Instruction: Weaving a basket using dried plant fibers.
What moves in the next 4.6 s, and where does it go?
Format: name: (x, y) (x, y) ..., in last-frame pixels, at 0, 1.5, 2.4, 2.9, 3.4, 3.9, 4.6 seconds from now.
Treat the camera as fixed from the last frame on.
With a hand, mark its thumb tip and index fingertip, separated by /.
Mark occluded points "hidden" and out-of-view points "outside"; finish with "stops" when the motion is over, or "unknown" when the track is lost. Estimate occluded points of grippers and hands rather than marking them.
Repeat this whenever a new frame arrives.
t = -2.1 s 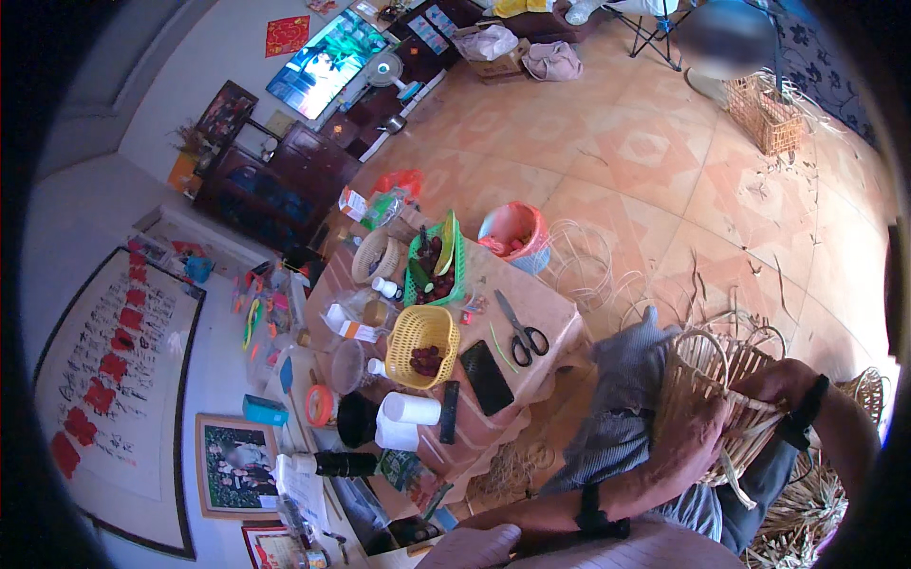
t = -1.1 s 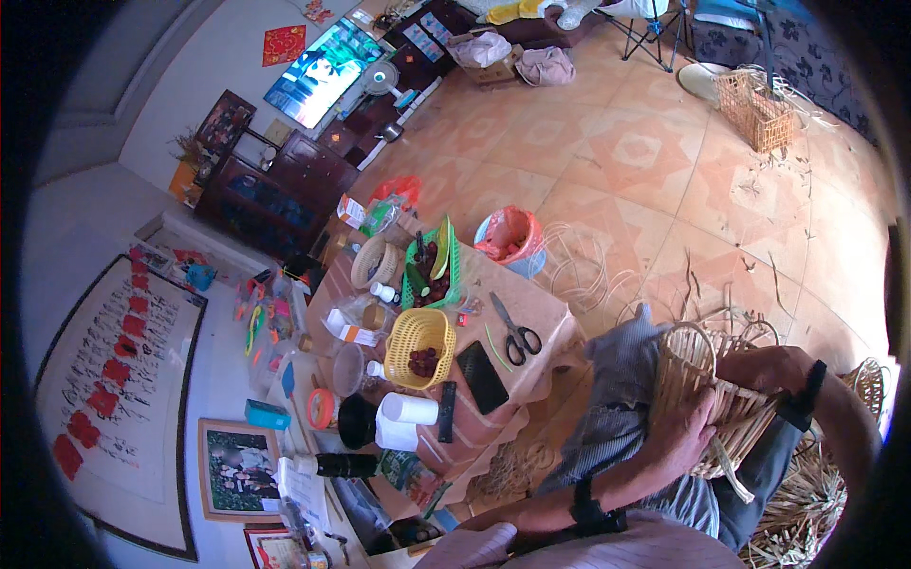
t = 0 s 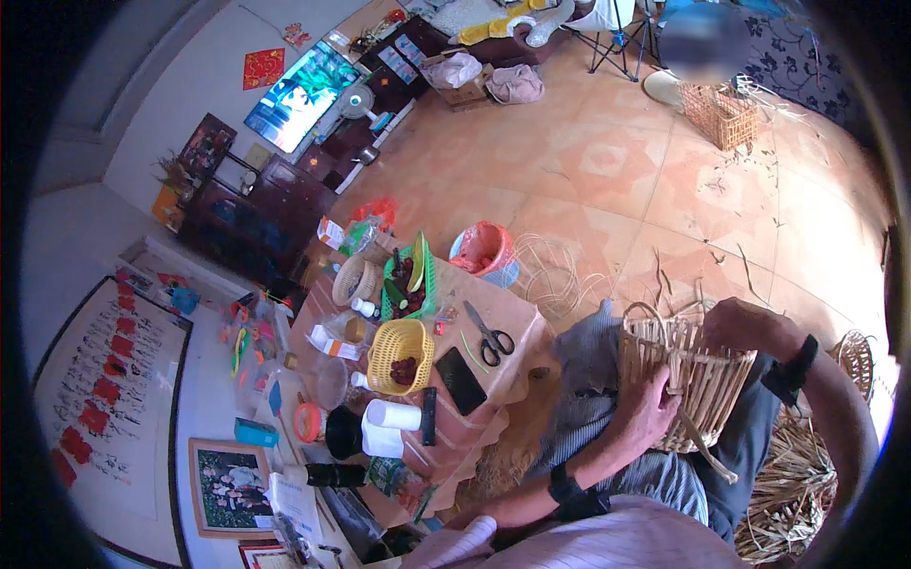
dried plant fiber strand: (705, 324) (683, 414) (691, 442) (723, 409) (714, 423) (760, 375) (749, 408)
left hand: (672, 398)/(668, 378) (667, 412)/(672, 397) (675, 402)/(680, 395) (674, 396)/(677, 396) (685, 407)/(683, 398) (695, 410)/(685, 403) (694, 402)/(677, 394)
right hand: (714, 334)/(712, 334) (686, 419)/(695, 405) (690, 474)/(704, 470) (743, 415)/(760, 414) (710, 429)/(718, 427) (716, 395)/(728, 401) (702, 407)/(703, 393)

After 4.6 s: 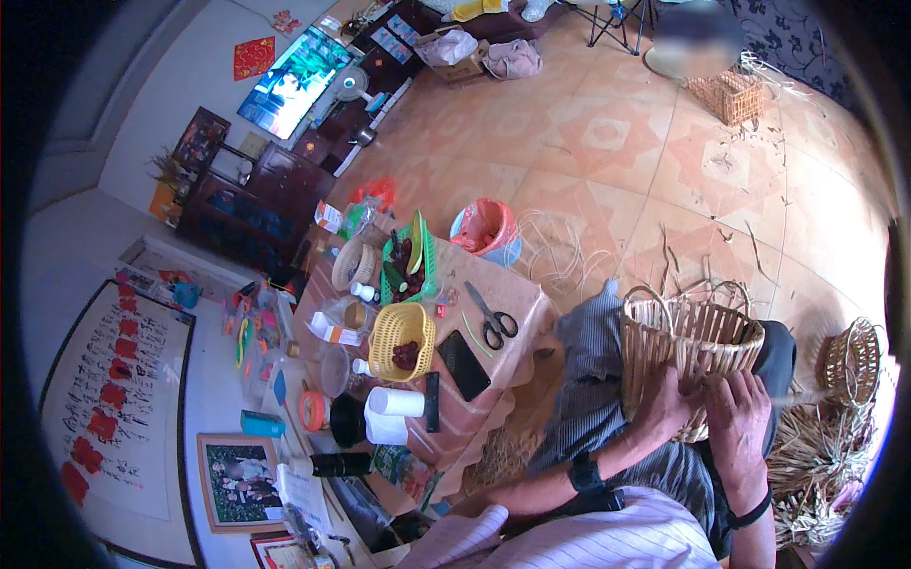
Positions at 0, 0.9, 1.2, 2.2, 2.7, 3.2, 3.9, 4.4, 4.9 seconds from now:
dried plant fiber strand: (762, 400) (718, 403) (708, 404) (708, 402) (709, 405) (715, 395) (710, 399) (706, 403) (704, 412)
left hand: (704, 388)/(687, 379) (692, 395)/(685, 398) (690, 396)/(700, 373) (699, 396)/(699, 375) (701, 395)/(702, 380) (701, 388)/(708, 370) (700, 394)/(699, 372) (689, 397)/(696, 373) (697, 405)/(707, 379)
right hand: (713, 396)/(715, 382) (717, 414)/(720, 405) (704, 414)/(718, 405) (706, 408)/(719, 400) (706, 410)/(722, 400) (715, 410)/(728, 399) (707, 407)/(723, 393) stops

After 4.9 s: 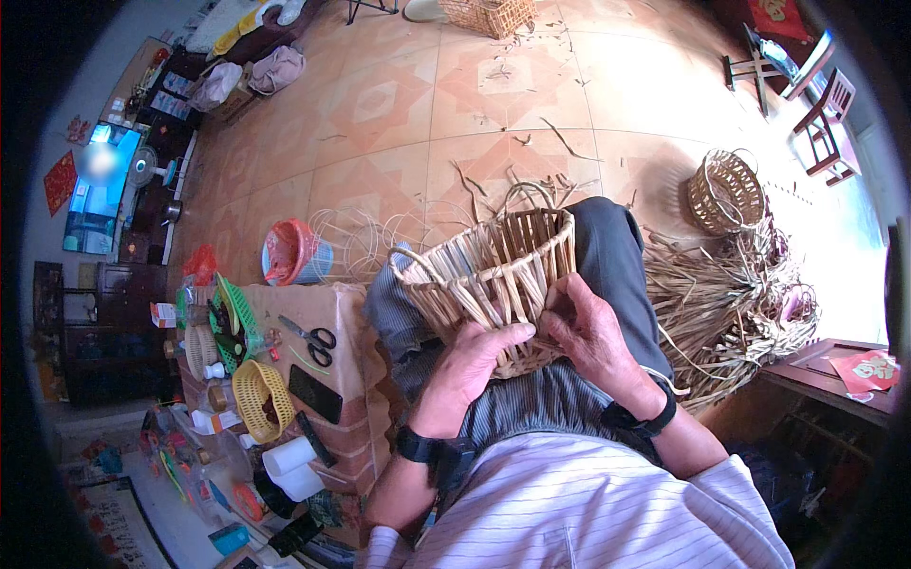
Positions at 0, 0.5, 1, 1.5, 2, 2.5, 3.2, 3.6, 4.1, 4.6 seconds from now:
dried plant fiber strand: (545, 330) (549, 324) (549, 320) (557, 308) (548, 312) (555, 315) (558, 315) (544, 317) (549, 313) (536, 327)
left hand: (528, 330)/(532, 296) (537, 325)/(551, 321) (545, 320)/(545, 300) (539, 320)/(529, 304) (514, 334)/(506, 311) (510, 327)/(499, 299) (524, 320)/(520, 291) (522, 311)/(515, 279) (526, 308)/(514, 277) (510, 293)/(517, 274)
right hand: (549, 320)/(554, 304) (562, 327)/(567, 314) (556, 337)/(566, 327) (564, 325)/(580, 309) (588, 286)/(567, 299) (594, 280)/(594, 320) (583, 296)/(584, 295) (552, 341)/(561, 318) (562, 323)/(570, 310) (554, 348)/(559, 337)

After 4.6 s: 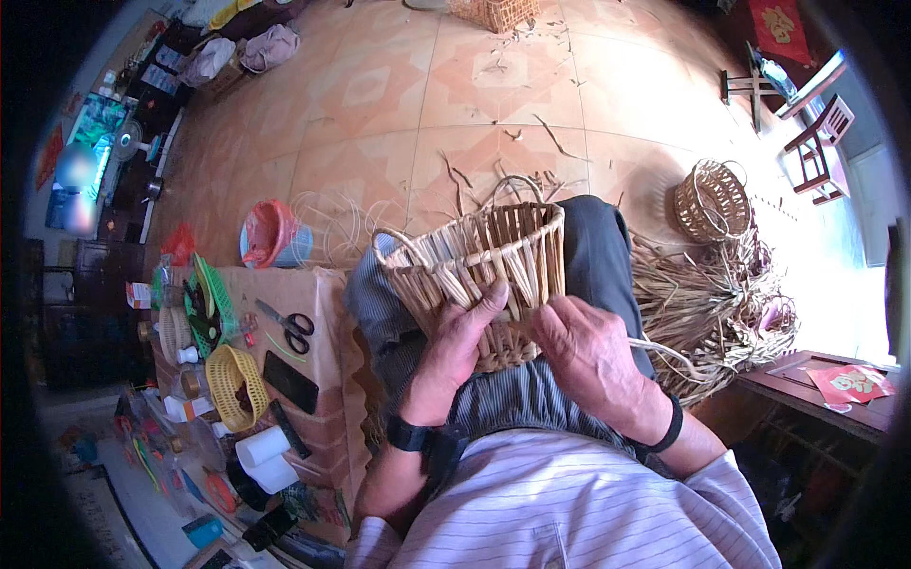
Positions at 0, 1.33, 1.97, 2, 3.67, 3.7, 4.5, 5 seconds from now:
dried plant fiber strand: (527, 321) (528, 302) (525, 305) (525, 306) (523, 297) (524, 296) (532, 298) (531, 291)
left hand: (501, 285)/(507, 267) (490, 312)/(499, 273) (492, 289)/(495, 262) (492, 289)/(495, 262) (497, 291)/(510, 277) (500, 291)/(511, 274) (512, 298)/(516, 287) (513, 290)/(517, 282)
right hand: (543, 343)/(550, 333) (550, 297)/(557, 286) (545, 301)/(552, 293) (546, 302)/(551, 293) (536, 303)/(534, 291) (536, 305)/(532, 293) (539, 302)/(542, 292) (536, 292)/(539, 284)

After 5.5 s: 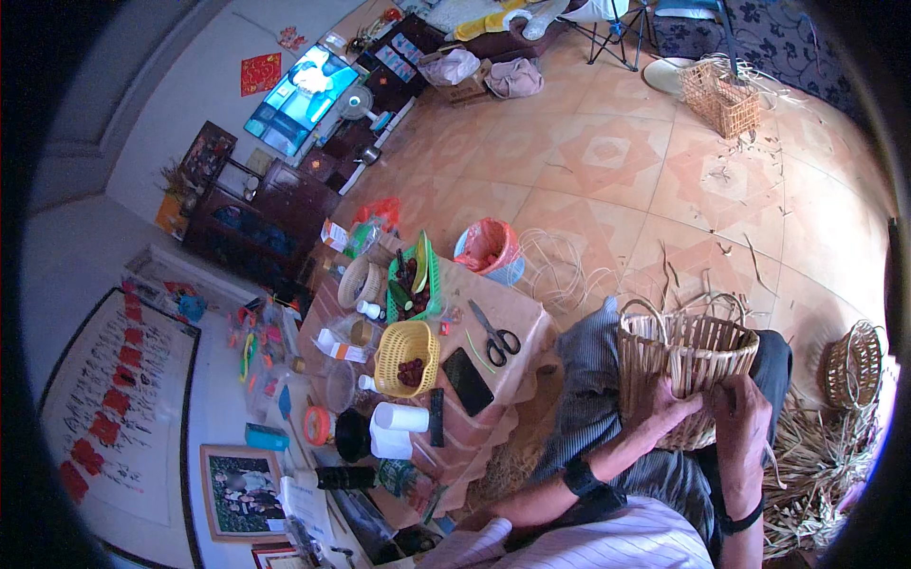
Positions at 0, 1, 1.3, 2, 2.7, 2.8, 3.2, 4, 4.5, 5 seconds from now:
dried plant fiber strand: (710, 395) (716, 398) (715, 398) (704, 400) (712, 396) (711, 397) (707, 413) (703, 413) (700, 422) (708, 422)
left hand: (705, 397)/(705, 379) (698, 396)/(700, 389) (699, 399)/(698, 392) (704, 332)/(706, 324) (687, 379)/(696, 373) (690, 384)/(697, 377) (686, 401)/(690, 395) (686, 399)/(690, 389) (688, 402)/(691, 390) (694, 397)/(692, 382)
right hand: (719, 391)/(727, 390) (720, 400)/(726, 394) (725, 400)/(732, 398) (711, 407)/(716, 399) (716, 404)/(722, 399) (717, 404)/(722, 399) (714, 417)/(719, 416) (713, 419)/(719, 416) (710, 433)/(719, 428) (721, 433)/(727, 434)

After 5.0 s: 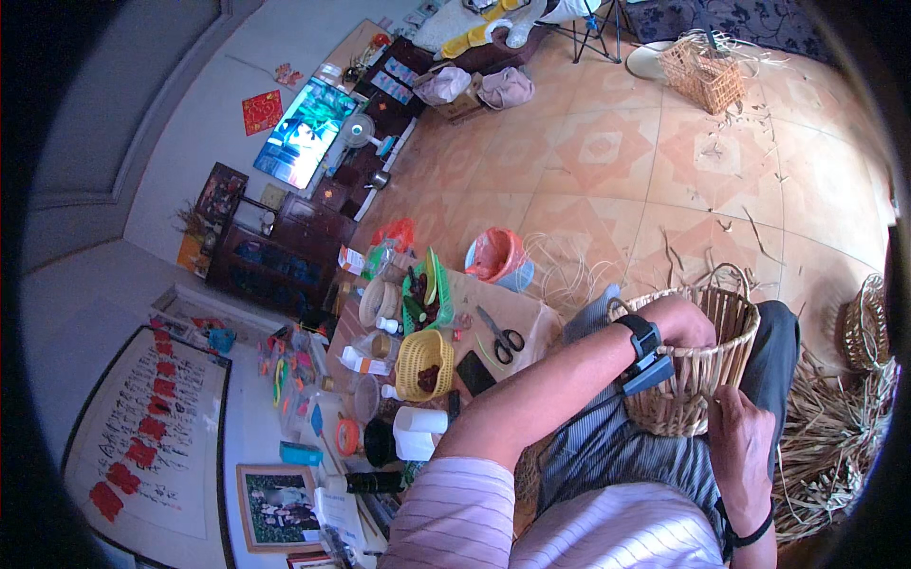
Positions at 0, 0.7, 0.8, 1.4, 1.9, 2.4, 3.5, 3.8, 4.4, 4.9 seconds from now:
dried plant fiber strand: (707, 397) (713, 350) (714, 352) (709, 317) (706, 327) (708, 320) (744, 281) hidden hidden hidden
left hand: (692, 374)/(692, 361) (692, 352)/(696, 350) (686, 351)/(697, 351) (691, 332)/(691, 326) (698, 392)/(692, 364) (704, 380)/(697, 355) (707, 384)/(698, 359) (695, 383)/(689, 355) (682, 383)/(687, 370) (683, 381)/(683, 367)
right hand: (718, 406)/(724, 407) (718, 374)/(728, 344) (712, 380)/(726, 352) (713, 349)/(716, 344) (699, 365)/(702, 362) (708, 363)/(703, 352) (745, 282)/(739, 274) (764, 359)/(763, 345) (698, 404)/(715, 392) (692, 406)/(705, 396)

